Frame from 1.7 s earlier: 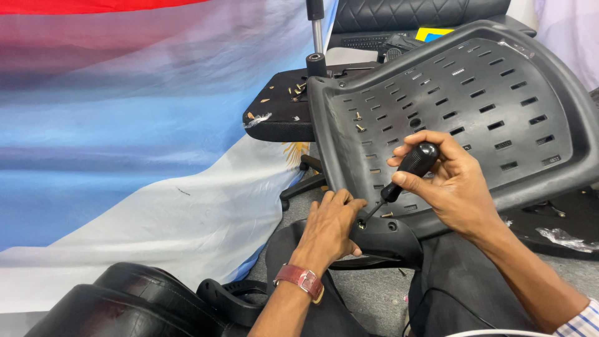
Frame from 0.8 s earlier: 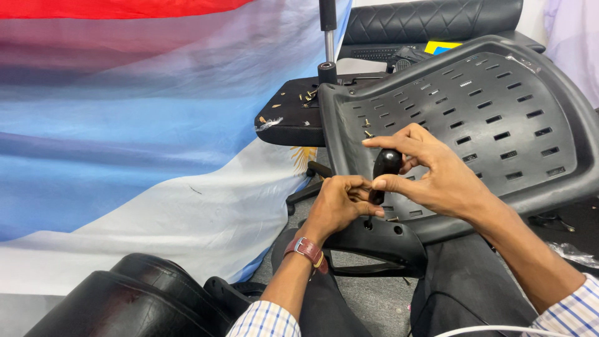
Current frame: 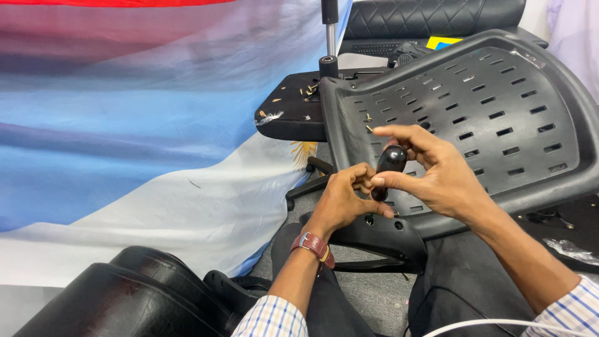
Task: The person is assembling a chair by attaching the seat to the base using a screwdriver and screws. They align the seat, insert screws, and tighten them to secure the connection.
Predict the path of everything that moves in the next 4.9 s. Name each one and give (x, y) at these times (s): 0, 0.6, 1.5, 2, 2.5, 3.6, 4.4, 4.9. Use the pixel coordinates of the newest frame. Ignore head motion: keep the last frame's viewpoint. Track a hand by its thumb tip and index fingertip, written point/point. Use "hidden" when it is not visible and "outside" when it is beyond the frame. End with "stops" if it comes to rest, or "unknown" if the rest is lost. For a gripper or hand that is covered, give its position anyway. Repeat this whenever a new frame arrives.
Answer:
black-handled screwdriver: (385, 178) (380, 175) (377, 179) (372, 179) (380, 177) (384, 180) (381, 177) (390, 176)
left hand: (388, 214)/(375, 191) (385, 213)/(368, 188) (395, 220)/(389, 174) (396, 221)/(385, 182) (386, 213)/(367, 189) (378, 196)/(385, 177) (393, 213)/(369, 194) (397, 211)/(387, 185)
right hand: (381, 183)/(377, 136) (382, 183)/(375, 143) (380, 192)/(367, 152) (375, 194)/(365, 160) (386, 192)/(366, 155) (385, 189)/(372, 165) (385, 192)/(371, 157) (395, 180)/(379, 155)

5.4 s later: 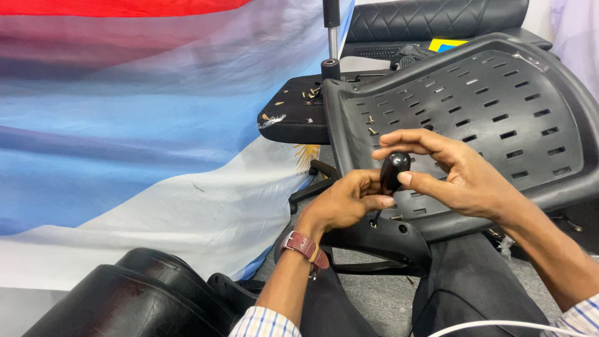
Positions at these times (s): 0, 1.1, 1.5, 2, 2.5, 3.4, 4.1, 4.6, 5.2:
black-handled screwdriver: (390, 180) (394, 176) (392, 175) (385, 181) (387, 178) (402, 183) (432, 176) (414, 220) (436, 237)
black slotted plastic chair shell: (462, 133) (462, 133) (462, 133) (462, 133) (462, 133) (462, 133) (462, 133) (458, 137) (458, 144)
black plastic armrest: (390, 242) (390, 242) (390, 242) (390, 242) (390, 242) (395, 250) (397, 251) (398, 253) (397, 256)
brass screw: (373, 224) (373, 224) (372, 225) (378, 227) (377, 228) (380, 236) stops
left hand: (402, 205)/(407, 185) (410, 202)/(411, 178) (407, 201)/(411, 173) (417, 215)/(397, 190) (411, 213)/(398, 187) (365, 266)/(370, 229) (357, 261)/(362, 234) stops
right hand: (403, 179)/(386, 145) (406, 180)/(389, 148) (400, 176)/(394, 132) (392, 181)/(379, 154) (397, 175)/(379, 148) (414, 164)/(400, 139) (458, 138)/(448, 119) (386, 232)/(381, 225) (386, 245)/(383, 232)

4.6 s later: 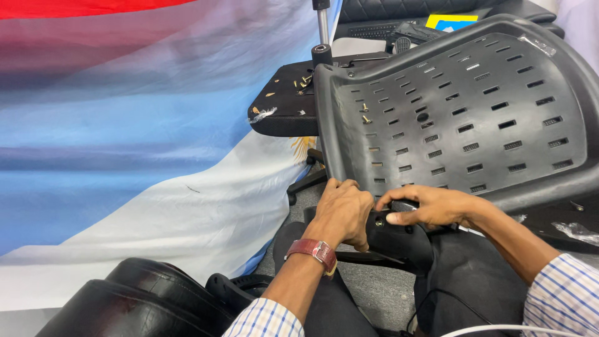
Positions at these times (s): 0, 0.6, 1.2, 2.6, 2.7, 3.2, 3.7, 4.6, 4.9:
black-handled screwdriver: (412, 207) (435, 223) (395, 214) (385, 214) (384, 214) (386, 210) (385, 206) (404, 196) (397, 195)
black slotted plastic chair shell: (458, 124) (457, 130) (458, 130) (457, 130) (456, 130) (454, 132) (454, 133) (447, 135) (449, 132)
black plastic armrest: (396, 242) (395, 246) (391, 246) (385, 252) (385, 252) (381, 251) (380, 249) (377, 253) (367, 262)
brass screw: (379, 223) (381, 225) (374, 224) (367, 228) (365, 227) (363, 224) (364, 221) (379, 208) (375, 207)
left hand: (357, 250)/(358, 221) (356, 251)/(361, 224) (349, 250)/(354, 223) (356, 245)/(356, 221) (355, 243)/(356, 219) (357, 235)/(356, 216) (359, 230)/(355, 211) (351, 236)/(349, 224) (348, 248)/(348, 231)
right hand: (384, 221)/(379, 213) (384, 233)/(381, 220) (377, 232)/(376, 220) (373, 236)/(367, 223) (370, 235)/(370, 223) (367, 233)/(365, 211) (370, 228)/(366, 221) (388, 213)/(382, 203) (382, 211)/(376, 201)

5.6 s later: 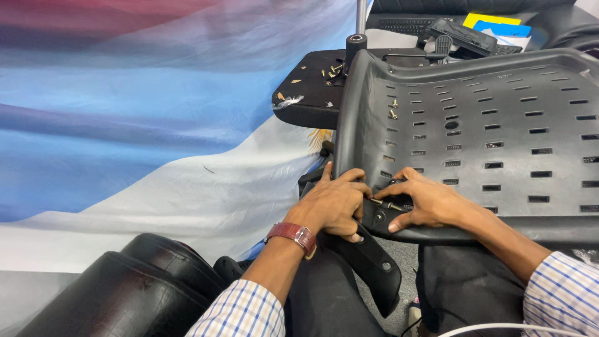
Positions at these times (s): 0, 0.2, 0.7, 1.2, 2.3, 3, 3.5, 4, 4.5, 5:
black-handled screwdriver: (404, 199) (404, 199) (400, 193) (387, 193) (341, 229) (335, 225) (332, 207) (333, 194) (325, 185) (330, 185)
black slotted plastic chair shell: (481, 142) (476, 144) (461, 153) (456, 156) (430, 159) (421, 163) (425, 158) (418, 154) (419, 148) (422, 145)
black plastic armrest: (372, 263) (364, 259) (343, 234) (338, 235) (313, 223) (308, 216) (304, 205) (302, 194) (298, 190) (305, 190)
left hand: (353, 242)/(356, 224) (344, 238)/(346, 220) (320, 215)/(317, 199) (310, 218)/(315, 199) (290, 201)/(298, 183) (295, 150)/(278, 149) (299, 125)/(294, 132) (305, 104)/(300, 111) (302, 89)/(299, 103) (305, 85)/(301, 101)
right hand: (390, 234)/(376, 196) (388, 230)/(377, 190) (383, 228)/(368, 191) (375, 226)/(362, 197) (309, 214)/(313, 200) (299, 204)/(305, 190) (291, 185)/(298, 171) (290, 177)/(293, 166) (284, 168)/(286, 157) (285, 175)/(288, 163)

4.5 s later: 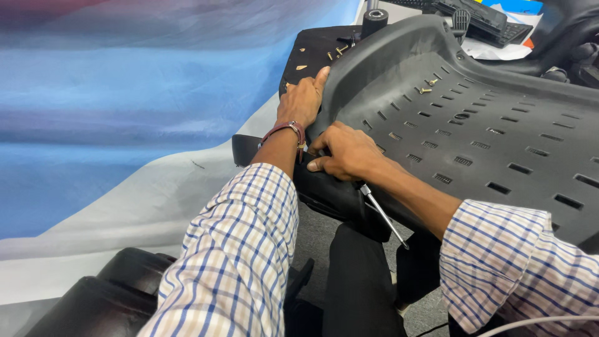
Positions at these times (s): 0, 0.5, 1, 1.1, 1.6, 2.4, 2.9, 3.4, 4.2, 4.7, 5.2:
black-handled screwdriver: (363, 188) (368, 187) (400, 185) (404, 191) (393, 195) (376, 203) (354, 204) (327, 234) (313, 247) (310, 244) (298, 243)
black slotted plastic chair shell: (479, 140) (482, 135) (490, 130) (492, 131) (496, 132) (488, 129) (485, 134) (468, 134) (435, 153) (413, 156) (386, 168)
black plastic armrest: (329, 195) (337, 194) (359, 196) (361, 203) (365, 227) (335, 209) (327, 209) (304, 228) (283, 231) (276, 222) (260, 233)
left hand: (326, 68)/(316, 85) (328, 63)/(318, 82) (336, 66)/(323, 93) (336, 69)/(323, 95) (335, 72)/(322, 97) (334, 66)/(322, 92) (336, 66)/(322, 90) (325, 71)/(319, 89) (286, 90)/(283, 94) (274, 110)/(257, 97) (227, 189)/(178, 206)
right hand: (313, 169)/(312, 155) (313, 177)/(313, 161) (340, 183)/(341, 172) (340, 190)/(340, 178) (349, 219)/(346, 205) (318, 189)/(315, 178) (305, 181)/(307, 171) (292, 200)/(292, 192) (273, 208)/(280, 201) (274, 207)/(281, 205) (254, 221)/(260, 213)

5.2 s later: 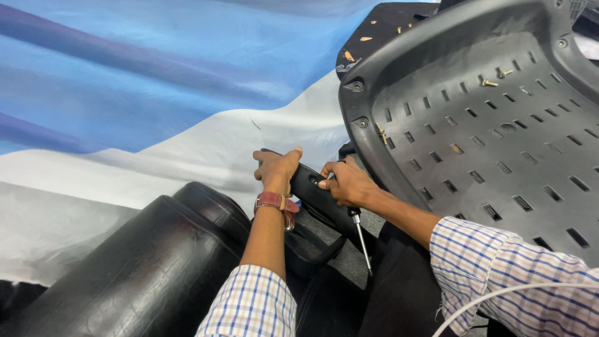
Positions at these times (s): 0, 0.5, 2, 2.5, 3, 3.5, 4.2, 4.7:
black-handled screwdriver: (355, 214) (351, 228) (329, 214) (382, 130) (451, 137) (450, 128) (412, 135) (373, 137)
black slotted plastic chair shell: (501, 150) (501, 150) (501, 150) (526, 154) (542, 158) (536, 154) (538, 148) (537, 149)
black plastic armrest: (322, 197) (310, 218) (324, 224) (315, 223) stops
brass screw: (505, 73) (505, 73) (505, 73) (505, 73) (505, 73) (518, 84) (508, 86) hidden
brass screw: (490, 83) (490, 83) (490, 83) (490, 83) (499, 86) (507, 89) (508, 86) hidden
left hand: (300, 150)/(254, 157) (289, 191)/(249, 189) (312, 181)/(308, 181) (371, 129)/(367, 137) (462, 144)/(442, 137) (462, 139)/(445, 143) (418, 147)/(411, 147) (386, 149)/(379, 147)
right hand: (318, 184)/(324, 179) (314, 211)/(316, 200) (314, 185)/(309, 171) (370, 124)/(389, 100) (461, 99)/(479, 86) (499, 102)/(513, 77) (502, 93)/(506, 83) (403, 135)/(404, 126)

